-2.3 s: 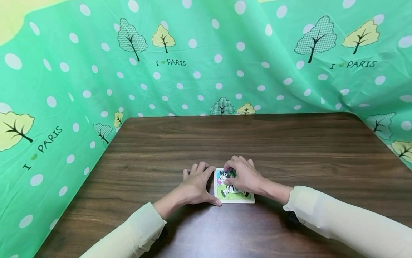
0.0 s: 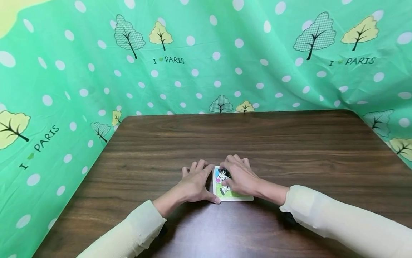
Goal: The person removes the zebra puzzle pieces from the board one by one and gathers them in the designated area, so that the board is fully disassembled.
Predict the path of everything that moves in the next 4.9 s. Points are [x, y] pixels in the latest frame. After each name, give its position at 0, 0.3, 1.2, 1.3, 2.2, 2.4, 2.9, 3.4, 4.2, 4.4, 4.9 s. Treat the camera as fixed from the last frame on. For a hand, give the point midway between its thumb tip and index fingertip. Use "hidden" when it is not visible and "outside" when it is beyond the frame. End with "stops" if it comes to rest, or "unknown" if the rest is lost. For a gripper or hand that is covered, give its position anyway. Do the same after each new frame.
blue corner puzzle piece with zebra head: [220, 173] [220, 173] [220, 173] [220, 173] [220, 173] [220, 173] [220, 173] [222, 171] [223, 171] [226, 167] [244, 158]
right hand: [227, 178] [227, 178] [227, 178] [227, 177] [227, 177] [226, 177] [226, 176] [226, 176] [229, 173] [233, 169] [252, 161]

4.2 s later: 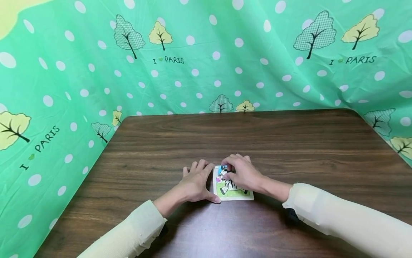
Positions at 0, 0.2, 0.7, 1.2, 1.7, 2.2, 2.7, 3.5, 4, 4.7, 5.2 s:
blue corner puzzle piece with zebra head: [223, 171] [226, 167] [244, 158] [258, 161] [262, 163] stops
right hand: [229, 173] [233, 169] [252, 160] [266, 164] [270, 164] [253, 165] [238, 174] stops

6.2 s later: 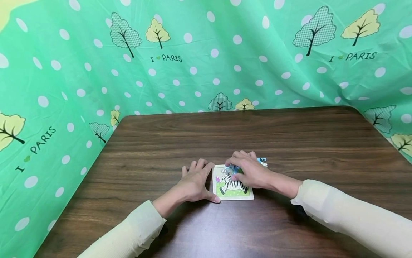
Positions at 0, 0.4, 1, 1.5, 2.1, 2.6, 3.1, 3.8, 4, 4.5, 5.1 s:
blue edge puzzle piece with zebra mane: [230, 170] [230, 169] [237, 165] [271, 155] [280, 159] stops
right hand: [234, 174] [233, 173] [242, 168] [276, 158] [283, 160] [249, 170] [246, 174] stops

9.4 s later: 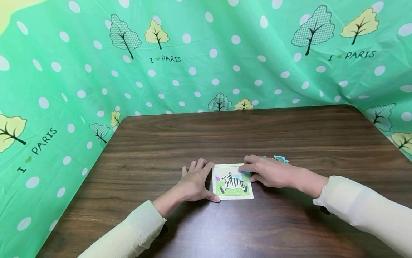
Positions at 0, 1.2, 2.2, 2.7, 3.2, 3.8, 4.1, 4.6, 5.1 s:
blue and green corner puzzle piece with tree: [245, 174] [303, 158] stops
puzzle piece with pink zebra muzzle: [220, 178] [220, 178] [220, 178] [220, 178] [220, 178] [220, 179] [220, 180] [249, 170] [267, 176]
right hand: [251, 179] [311, 159] [246, 171] [228, 180] [228, 183] [228, 184] [228, 186] [255, 172] [274, 176]

